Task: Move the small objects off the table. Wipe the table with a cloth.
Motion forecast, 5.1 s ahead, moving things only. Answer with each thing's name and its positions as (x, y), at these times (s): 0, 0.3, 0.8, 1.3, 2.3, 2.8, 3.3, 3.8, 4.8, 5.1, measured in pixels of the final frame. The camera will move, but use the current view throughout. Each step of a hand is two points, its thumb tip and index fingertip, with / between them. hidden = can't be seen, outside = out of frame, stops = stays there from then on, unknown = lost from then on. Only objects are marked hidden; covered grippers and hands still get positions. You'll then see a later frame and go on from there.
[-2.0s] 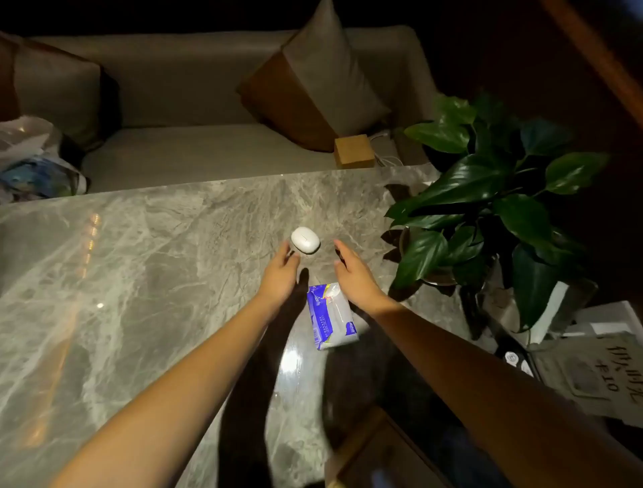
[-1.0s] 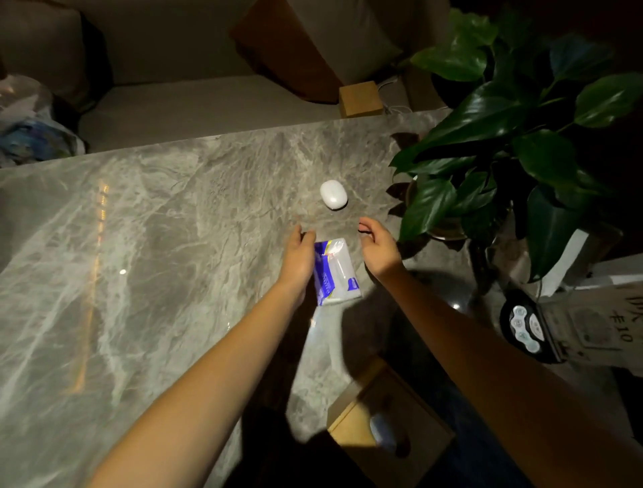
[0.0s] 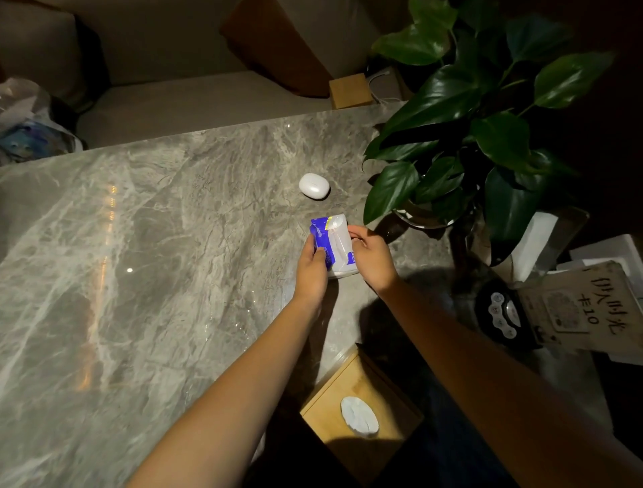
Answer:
toothpick holder with golden top: hidden hidden (451, 366) (437, 328) (432, 308) (429, 299) stops
yellow cloth: hidden hidden hidden hidden outside outside outside outside (21, 332) (65, 406)
left hand: (322, 253)/(321, 232) (350, 253)/(338, 237) (436, 338)/(444, 353) (432, 324)/(446, 341) (144, 322)/(100, 290) outside outside outside outside (28, 341)/(45, 313)
right hand: (352, 243)/(341, 231) (388, 240)/(380, 226) (463, 324)/(451, 333) (432, 300)/(423, 304) (248, 262)/(249, 222) (32, 297)/(36, 254) outside outside outside (12, 435)/(14, 383)

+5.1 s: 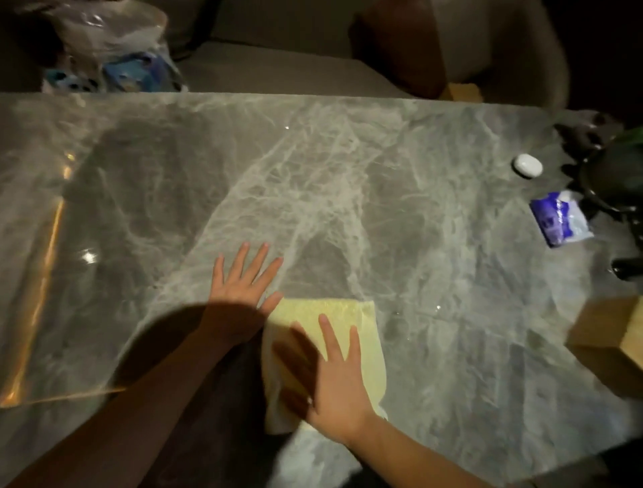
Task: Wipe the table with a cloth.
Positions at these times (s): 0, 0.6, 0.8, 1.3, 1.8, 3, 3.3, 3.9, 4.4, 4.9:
yellow cloth: (323, 362) (420, 441) (445, 434) (485, 328) (444, 174) (411, 364) (387, 298) (354, 123) (393, 252) (419, 378)
left hand: (278, 288)/(275, 262) (385, 271)/(383, 241) (386, 260)/(389, 231) (370, 229)/(369, 201) (369, 222)/(364, 194) (314, 225)/(309, 192) (301, 223)/(297, 190) (300, 225)/(298, 190) (303, 224)/(299, 194) (327, 224)/(323, 196)
right hand: (285, 393)/(282, 334) (383, 457)/(390, 397) (407, 438)/(421, 386) (449, 322)/(462, 289) (424, 177)/(426, 147) (364, 380)/(381, 332) (341, 313)/(354, 270) (320, 123)/(330, 99) (358, 274)/(364, 235) (372, 361)/(409, 322)

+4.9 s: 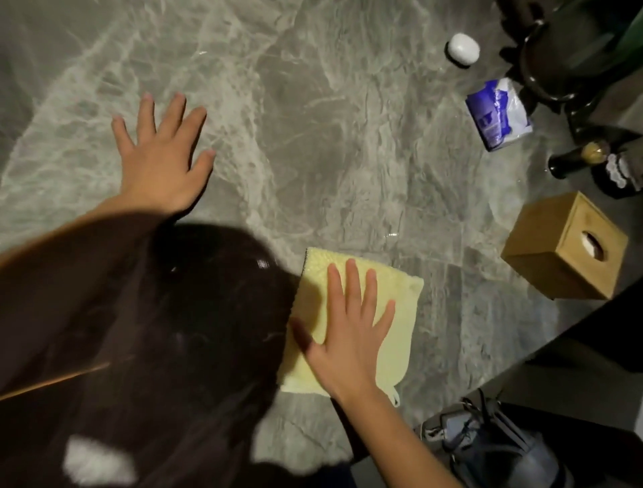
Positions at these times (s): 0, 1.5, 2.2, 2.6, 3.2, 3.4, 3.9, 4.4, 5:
yellow cloth: (351, 324) (373, 189) (416, 252) (370, 40) (378, 42) (398, 138) (371, 372) (245, 157) outside
left hand: (211, 151)/(200, 111) (228, 158)/(215, 125) (310, 184)/(307, 140) (310, 174)/(306, 137) (309, 179)/(308, 139) (312, 182)/(302, 135) (190, 214)/(176, 165) (68, 188)/(32, 138) (73, 186)/(31, 130)
right hand: (290, 318)/(332, 264) (330, 205)/(330, 159) (368, 263)/(372, 212) (330, 43)/(333, 3) (343, 53)/(340, 12) (363, 154)/(360, 110) (318, 404)/(315, 345) (190, 178)/(188, 125) outside

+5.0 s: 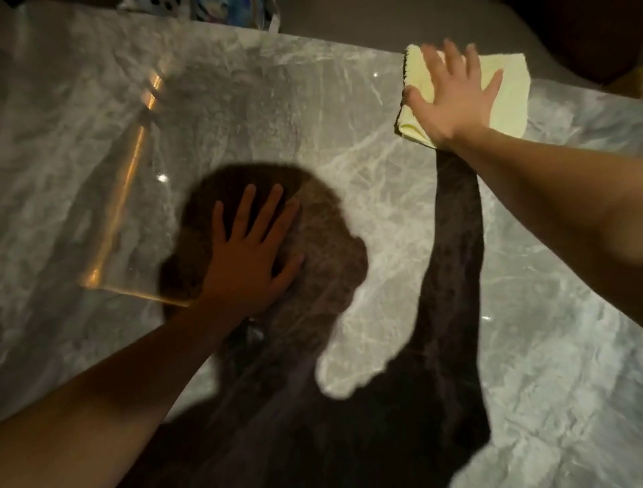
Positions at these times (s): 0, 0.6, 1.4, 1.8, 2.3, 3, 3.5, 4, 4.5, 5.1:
yellow cloth: (464, 97) (392, 434) (324, 280) (349, 86) (316, 202) (203, 472) (181, 159) (167, 50) (172, 325) (136, 424)
left hand: (301, 254)/(294, 199) (298, 254)/(290, 205) (213, 272)/(208, 225) (217, 273)/(209, 226) (202, 271)/(180, 215) (93, 295)/(83, 247) (91, 291)/(86, 248) (92, 296)/(91, 252) (79, 296)/(76, 250) outside
right hand: (411, 87)/(430, 49) (332, 450)/(340, 385) (263, 287)/(273, 232) (288, 87)/(309, 43) (259, 216)/(267, 162) outside/(139, 448) (114, 167)/(128, 117) (104, 63)/(118, 17) (113, 359)/(109, 297) (62, 475)/(77, 403)

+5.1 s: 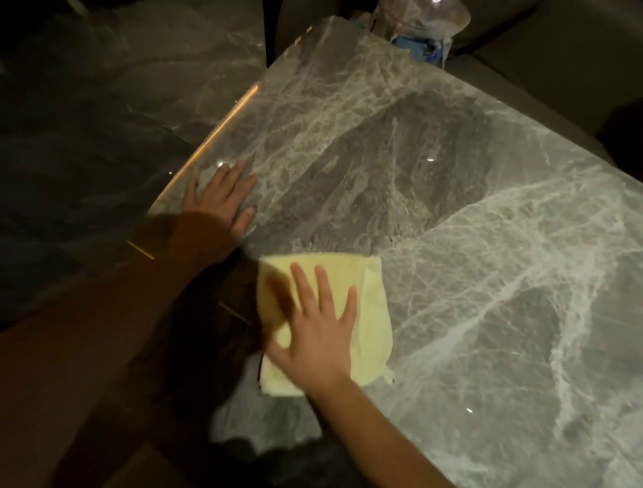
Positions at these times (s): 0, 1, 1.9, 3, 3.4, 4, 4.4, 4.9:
yellow cloth: (325, 323) (349, 72) (293, 341) (279, 370) (295, 417) (155, 288) (183, 322) (346, 335)
left hand: (251, 207)/(251, 175) (254, 213)/(255, 181) (172, 295)/(157, 257) (139, 352)/(99, 322) (129, 387)/(95, 357) (85, 367)/(66, 342) (67, 323)/(53, 290) (283, 248)/(276, 213)
right hand: (263, 339)/(278, 291) (302, 73)/(315, 44) (236, 377)/(226, 326) (236, 421)/(208, 371) (254, 475)/(221, 422) (93, 339)/(70, 292) (130, 390)/(94, 339) (309, 377)/(291, 329)

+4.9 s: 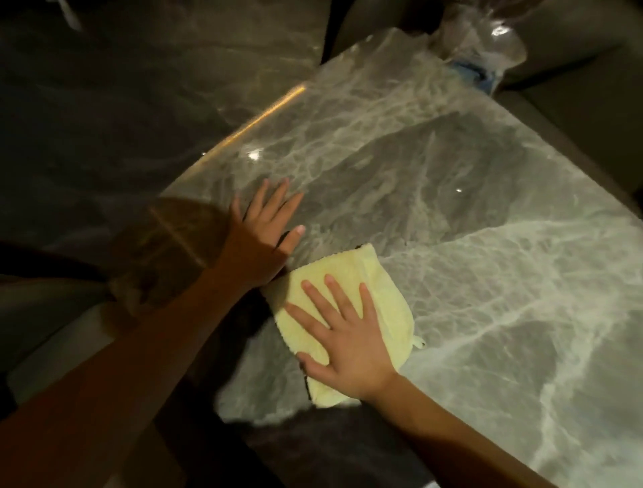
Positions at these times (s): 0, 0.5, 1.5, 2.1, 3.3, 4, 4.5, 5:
yellow cloth: (342, 322) (507, 251) (552, 367) outside outside outside outside (576, 315)
left hand: (299, 226)/(299, 194) (433, 233)/(436, 205) (487, 316)/(505, 279) (535, 453)/(550, 423) (555, 395)/(571, 362) (560, 420)/(569, 377) (507, 357)/(517, 318) (507, 290)/(506, 254)
right hand: (299, 354)/(291, 305) (466, 245)/(478, 213) (504, 345)/(521, 313) outside/(502, 475) outside outside outside/(480, 479) (533, 291)/(554, 266)

